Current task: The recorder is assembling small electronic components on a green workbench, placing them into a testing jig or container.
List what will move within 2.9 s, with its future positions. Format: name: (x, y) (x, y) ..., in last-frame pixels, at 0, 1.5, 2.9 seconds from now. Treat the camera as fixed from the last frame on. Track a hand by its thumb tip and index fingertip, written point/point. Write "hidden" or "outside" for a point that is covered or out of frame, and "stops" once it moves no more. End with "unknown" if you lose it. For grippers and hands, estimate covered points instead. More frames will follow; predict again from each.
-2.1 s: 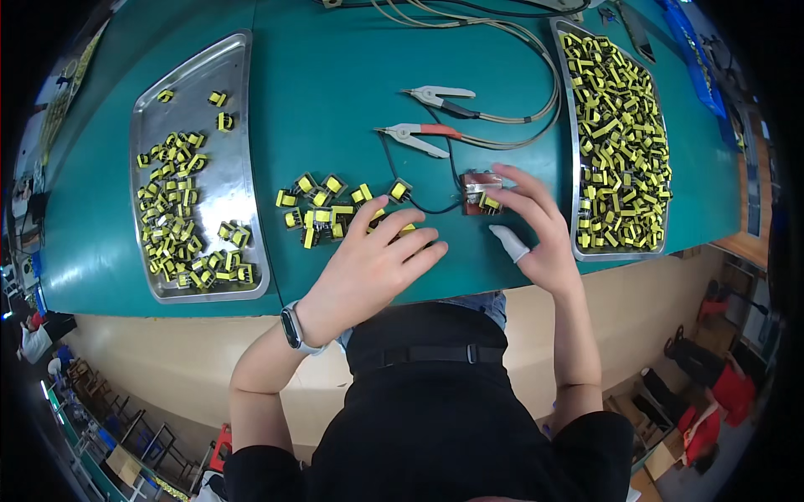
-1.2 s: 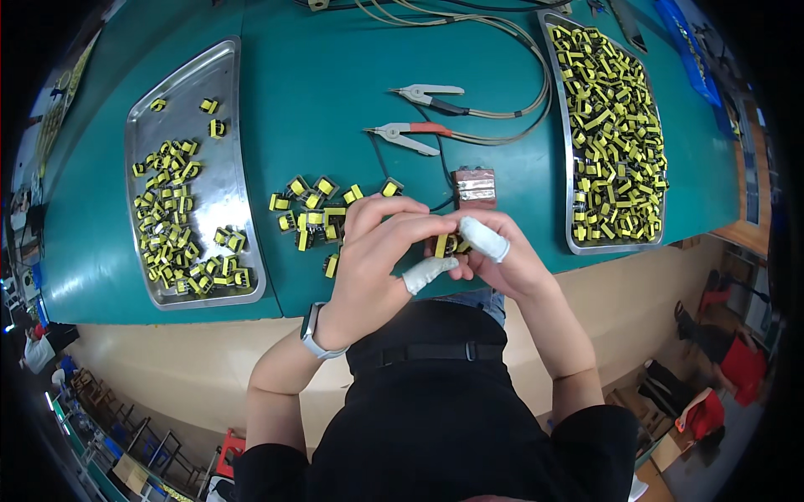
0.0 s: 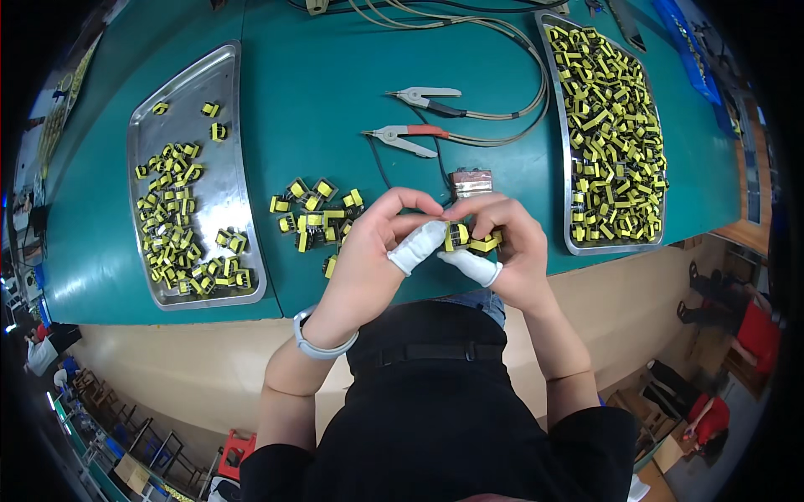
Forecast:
yellow and black transformer: (456, 236) (521, 185) hidden
yellow and black transformer: (353, 200) (395, 224) (487, 189)
left hand: (442, 231)/(437, 206) (388, 238)/(395, 207) (366, 261)/(377, 207)
right hand: (446, 261)/(474, 235) (494, 177)/(495, 175) (504, 213)/(486, 199)

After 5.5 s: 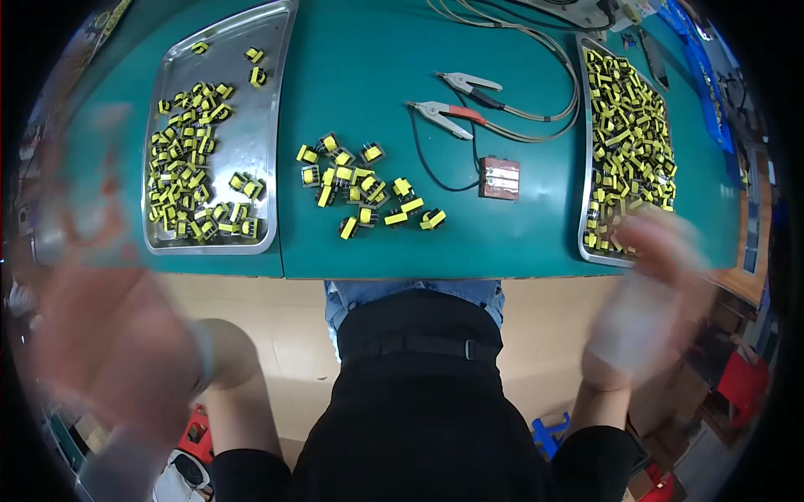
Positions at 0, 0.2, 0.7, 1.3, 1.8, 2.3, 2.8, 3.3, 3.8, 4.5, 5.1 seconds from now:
yellow and black transformer: (432, 220) (432, 220) (505, 216) (520, 198) (529, 186) hidden hidden hidden hidden hidden hidden
yellow and black transformer: (412, 206) (412, 206) (437, 203) (442, 204) (467, 222) (494, 242) (533, 185) (527, 185) (507, 219) hidden hidden
yellow and black transformer: (396, 218) (396, 218) (396, 218) (396, 218) (396, 218) (396, 218) (396, 218) (466, 229) (486, 215) (529, 185) hidden
yellow and black transformer: (402, 190) hidden hidden hidden hidden hidden hidden hidden hidden (449, 204) (477, 225)
right hand: (566, 269)/(588, 205) (435, 251)/(444, 209) (508, 236)/(510, 214) (533, 179)/(533, 178) (539, 182)/(533, 178) (514, 225)/(484, 225) (537, 203)/(537, 189) (545, 216)/(528, 191) (487, 232)/(494, 209) (530, 197)/(529, 179) (493, 255)/(480, 232)

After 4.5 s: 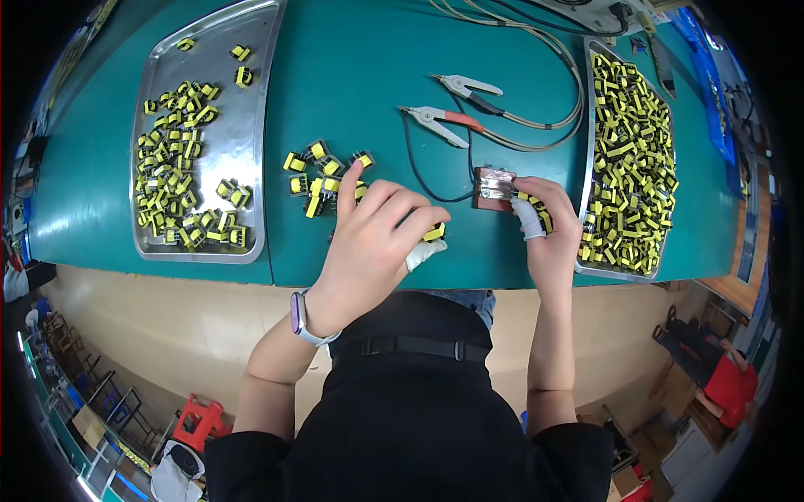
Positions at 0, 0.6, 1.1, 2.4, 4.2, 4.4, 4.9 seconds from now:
yellow and black transformer: (433, 231) (464, 262) (523, 195) hidden hidden hidden hidden
yellow and black transformer: (338, 237) (338, 237) (338, 237) (420, 244) hidden hidden hidden
yellow and black transformer: (369, 204) (369, 204) (369, 204) (369, 204) (433, 239) (458, 248) (528, 194)
left hand: (424, 236)/(437, 217) (476, 286)/(468, 251) (361, 255)/(341, 226) (442, 267)/(469, 243) (445, 262)/(437, 224) (466, 272)/(456, 231) (379, 214)/(372, 148)
right hand: (521, 202)/(521, 184) (480, 274)/(468, 244) (519, 208)/(519, 183) (461, 260)/(457, 231) (526, 197)/(487, 199) (473, 216)/(441, 219) (520, 207)/(520, 186)

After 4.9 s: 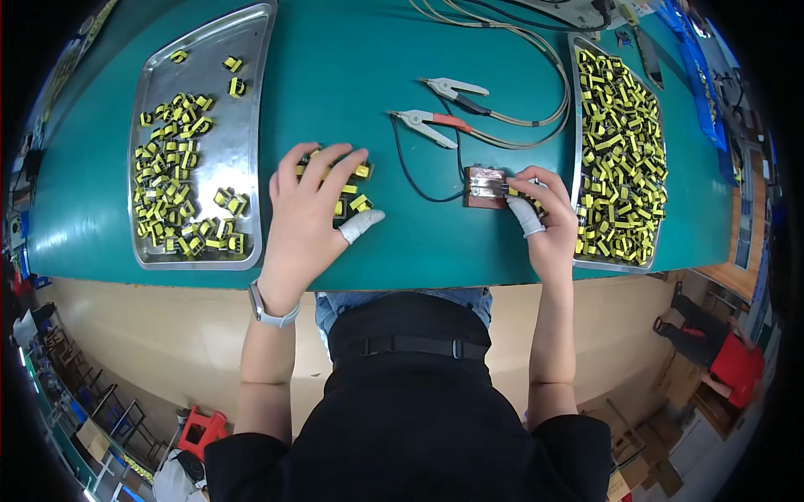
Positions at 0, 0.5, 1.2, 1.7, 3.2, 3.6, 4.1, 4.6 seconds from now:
yellow and black transformer: hidden hidden (407, 213) (421, 237) (533, 208) (531, 214) hidden hidden
yellow and black transformer: hidden hidden hidden (383, 173) (387, 179) (411, 199) (486, 206) hidden
left hand: (371, 218)/(362, 154) (408, 251)/(420, 216) (356, 238)/(395, 199) (355, 251)/(340, 225) (388, 206)/(382, 162) (405, 213)/(408, 184) (432, 239)/(437, 202) (378, 217)/(389, 198)
right hand: (510, 204)/(507, 183) (577, 185)/(579, 164) (426, 227)/(420, 196) (417, 262)/(423, 234) (501, 197)/(509, 180) (506, 203)/(507, 184) (489, 193)/(490, 189) (504, 176)/(511, 187)

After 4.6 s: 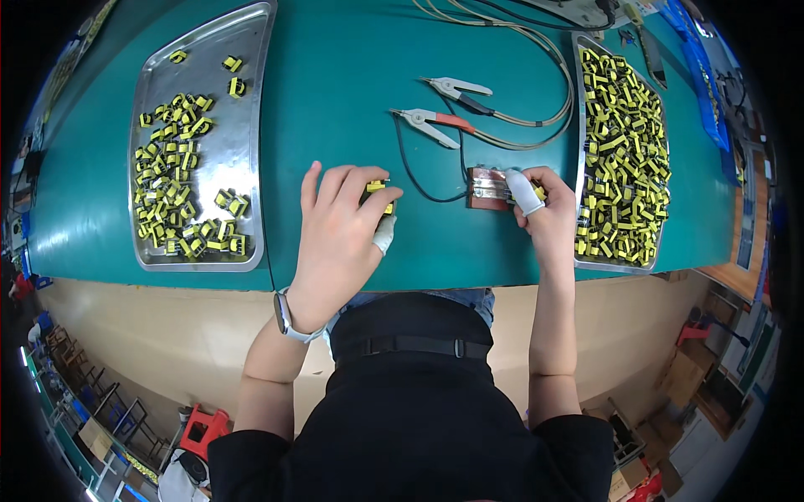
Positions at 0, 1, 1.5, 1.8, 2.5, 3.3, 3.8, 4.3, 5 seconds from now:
yellow and black transformer: (376, 188) (466, 217) (510, 190) (511, 208) hidden hidden hidden hidden hidden
yellow and black transformer: hidden hidden (404, 186) (440, 219) (513, 191) hidden hidden hidden hidden
yellow and black transformer: hidden hidden hidden hidden hidden (438, 237) (445, 250) (519, 190) (496, 233)
yellow and black transformer: hidden hidden hidden hidden hidden hidden hidden (435, 241) (455, 260)
left hand: (382, 218)/(393, 198) (444, 214)/(442, 185) (396, 198)/(404, 174) (449, 238)/(439, 205) (339, 235)/(371, 207) (427, 251)/(439, 227) (445, 265)/(455, 226) (440, 254)/(448, 221) (455, 272)/(459, 243)
right hand: (508, 177)/(515, 188) (458, 235)/(465, 204) (512, 199)/(507, 177) (536, 202)/(496, 199) (514, 179)/(514, 177) (660, 146)/(666, 130) (477, 246)/(468, 218) (525, 188)/(517, 178) (509, 206)/(468, 217)

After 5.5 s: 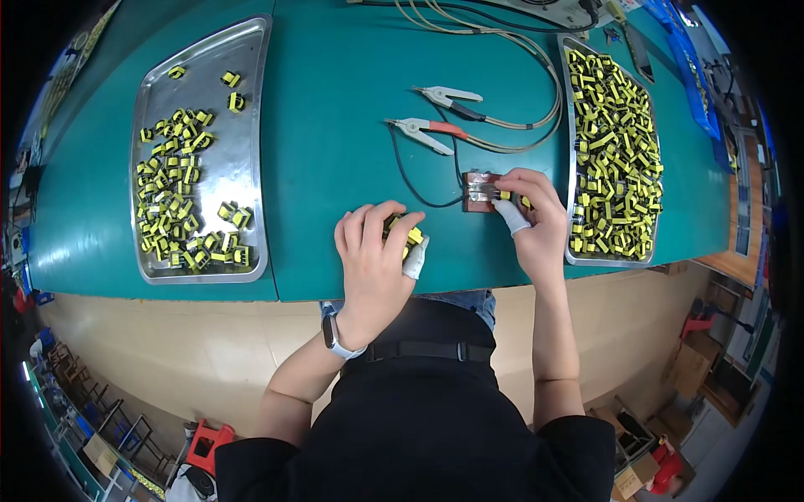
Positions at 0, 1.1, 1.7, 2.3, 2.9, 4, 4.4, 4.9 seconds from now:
yellow and black transformer: hidden hidden (414, 237) (452, 259) (510, 195) hidden hidden hidden
yellow and black transformer: hidden hidden hidden hidden (406, 229) (490, 211) (502, 196) hidden
yellow and black transformer: hidden hidden hidden hidden hidden (385, 237) (381, 237) (425, 258)
left hand: (418, 245)/(417, 216) (399, 266)/(431, 227) (409, 253)/(416, 238) (444, 268)/(460, 245) (409, 254)/(415, 217) (426, 258)/(395, 213) (397, 241)/(378, 218) (437, 275)/(415, 249)
right hand: (499, 203)/(499, 185) (486, 214)/(495, 192) (499, 237)/(490, 212) (461, 269)/(462, 234) (506, 210)/(509, 184) (484, 207)/(487, 203) (503, 185)/(503, 185) (499, 224)/(465, 221)

